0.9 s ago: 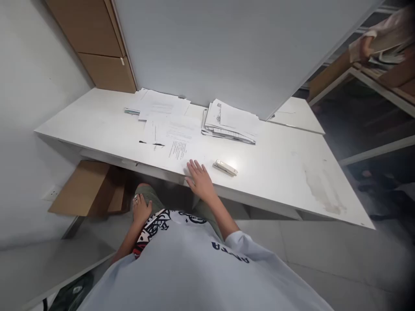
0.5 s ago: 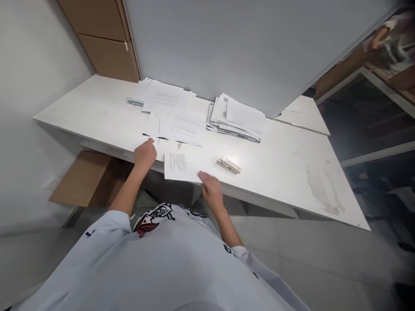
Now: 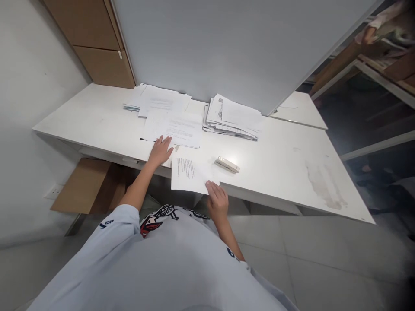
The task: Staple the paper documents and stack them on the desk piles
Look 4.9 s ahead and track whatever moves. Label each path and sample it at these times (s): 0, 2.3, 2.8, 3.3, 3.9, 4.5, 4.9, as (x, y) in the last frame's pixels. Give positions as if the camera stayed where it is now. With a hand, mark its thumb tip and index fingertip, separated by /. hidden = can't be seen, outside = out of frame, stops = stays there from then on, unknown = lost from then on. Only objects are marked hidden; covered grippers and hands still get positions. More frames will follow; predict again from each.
printed paper document: (191, 172) (189, 161) (189, 161) (189, 161) (188, 168) stops

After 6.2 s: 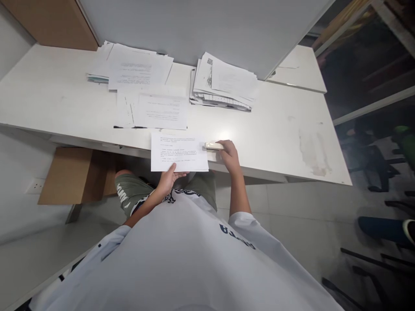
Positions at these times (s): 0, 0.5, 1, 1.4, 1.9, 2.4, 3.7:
printed paper document: (179, 151) (183, 152) (186, 151) (185, 150) (188, 150) (188, 150) (180, 151)
left hand: (177, 162)/(179, 161) (182, 162)/(184, 162) (184, 160)/(187, 161) (176, 163)/(180, 164) (124, 184)/(121, 180) (144, 186)/(135, 181) (147, 186)/(141, 181)
right hand: (221, 152)/(215, 146) (221, 152)/(214, 144) (211, 126)/(204, 118) (193, 116)/(196, 104) (196, 123)/(196, 114) (242, 149)/(238, 160) (201, 166)/(200, 176)

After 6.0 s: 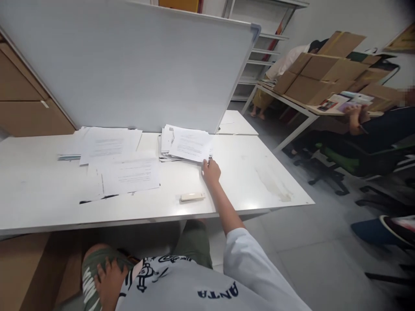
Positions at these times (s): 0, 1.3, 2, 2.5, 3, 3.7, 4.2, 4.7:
printed paper document: (132, 176) (132, 176) (132, 176) (132, 176) (132, 176) (132, 176) (141, 179) (159, 207)
left hand: (126, 272)/(124, 259) (136, 256)/(135, 245) (143, 256)/(143, 246) (180, 157)/(175, 150) (183, 155)/(182, 148) (180, 155)/(181, 154) (164, 186)/(152, 177) (180, 220)/(187, 206)
right hand: (206, 161)/(206, 164) (189, 163)/(185, 162) (193, 160)/(189, 158) (212, 152)/(212, 150) (205, 152)/(203, 157) (200, 157)/(199, 155) (195, 162)/(193, 164) (181, 188)/(180, 189)

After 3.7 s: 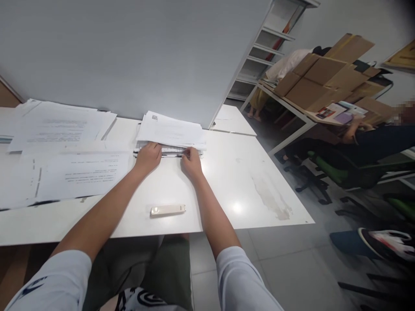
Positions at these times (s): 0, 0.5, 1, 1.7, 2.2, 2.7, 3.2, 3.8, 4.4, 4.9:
cream stapler: (167, 210) (167, 210) (167, 210) (167, 210) (167, 210) (167, 210) (167, 210) (168, 201) stops
printed paper document: (86, 175) (94, 180) (106, 228) (107, 224) (99, 220) (108, 223) (116, 210) (118, 215) (115, 212) (100, 232)
left hand: (160, 150)/(162, 149) (132, 190)/(117, 177) (145, 243)/(157, 223) (132, 240)/(138, 221) (119, 237)/(122, 219) (142, 234)/(144, 213) (162, 213)/(156, 187) (162, 213)/(164, 191) (164, 215)/(165, 193) (95, 249)/(106, 228)
right hand: (185, 156)/(185, 152) (177, 161)/(175, 164) (148, 200)/(150, 198) (146, 196)/(155, 197) (146, 203)/(157, 202) (150, 194)/(154, 200) (172, 178)/(168, 182) (174, 204)/(165, 196) (172, 208)/(168, 196) (173, 208)/(171, 195)

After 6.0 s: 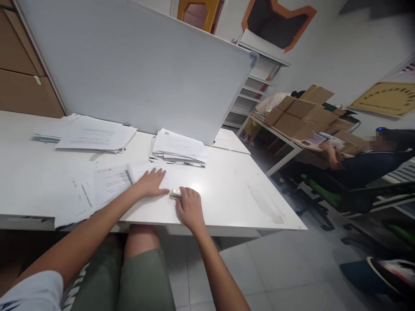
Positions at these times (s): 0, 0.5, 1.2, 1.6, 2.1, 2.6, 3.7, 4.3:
cream stapler: (177, 194) (177, 195) (176, 192) (178, 195) (182, 195) (180, 194) (188, 196) (181, 195)
printed paper document: (147, 175) (136, 173) (178, 145) (180, 147) stops
printed paper document: (113, 183) (113, 183) (113, 183) (111, 185) (120, 193) (136, 194) (147, 190) (150, 193)
left hand: (168, 189)/(166, 172) (133, 182)/(138, 185) (178, 152)/(184, 150) (147, 200)/(143, 182) (154, 198)/(156, 199) (163, 202)/(162, 205) (159, 194)/(160, 198) (171, 211)/(176, 209)
right hand: (180, 199)/(178, 189) (180, 200)/(178, 191) (180, 198)/(179, 188) (180, 201)/(181, 193) (182, 199)/(181, 192) (181, 199)/(179, 191) (193, 199)/(189, 193) (186, 199)/(181, 194)

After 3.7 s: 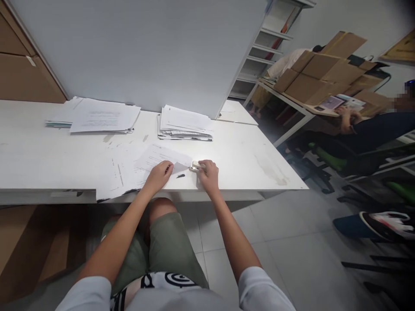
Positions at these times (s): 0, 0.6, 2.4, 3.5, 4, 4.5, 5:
printed paper document: (163, 160) (166, 162) (179, 122) stops
printed paper document: hidden hidden (148, 170) (163, 166) (172, 170) (169, 169) (172, 172)
left hand: (171, 166)/(172, 170) (183, 180)/(188, 178) (177, 176)/(177, 178) (176, 179)/(178, 179) (185, 183)/(183, 165) (184, 181)/(183, 169) (185, 182)/(183, 169)
right hand: (202, 169)/(198, 164) (196, 170)/(190, 166) (194, 116)/(198, 114) (169, 159)/(165, 151) (203, 161)/(201, 157) (200, 165)/(194, 161) (200, 168)/(196, 170)

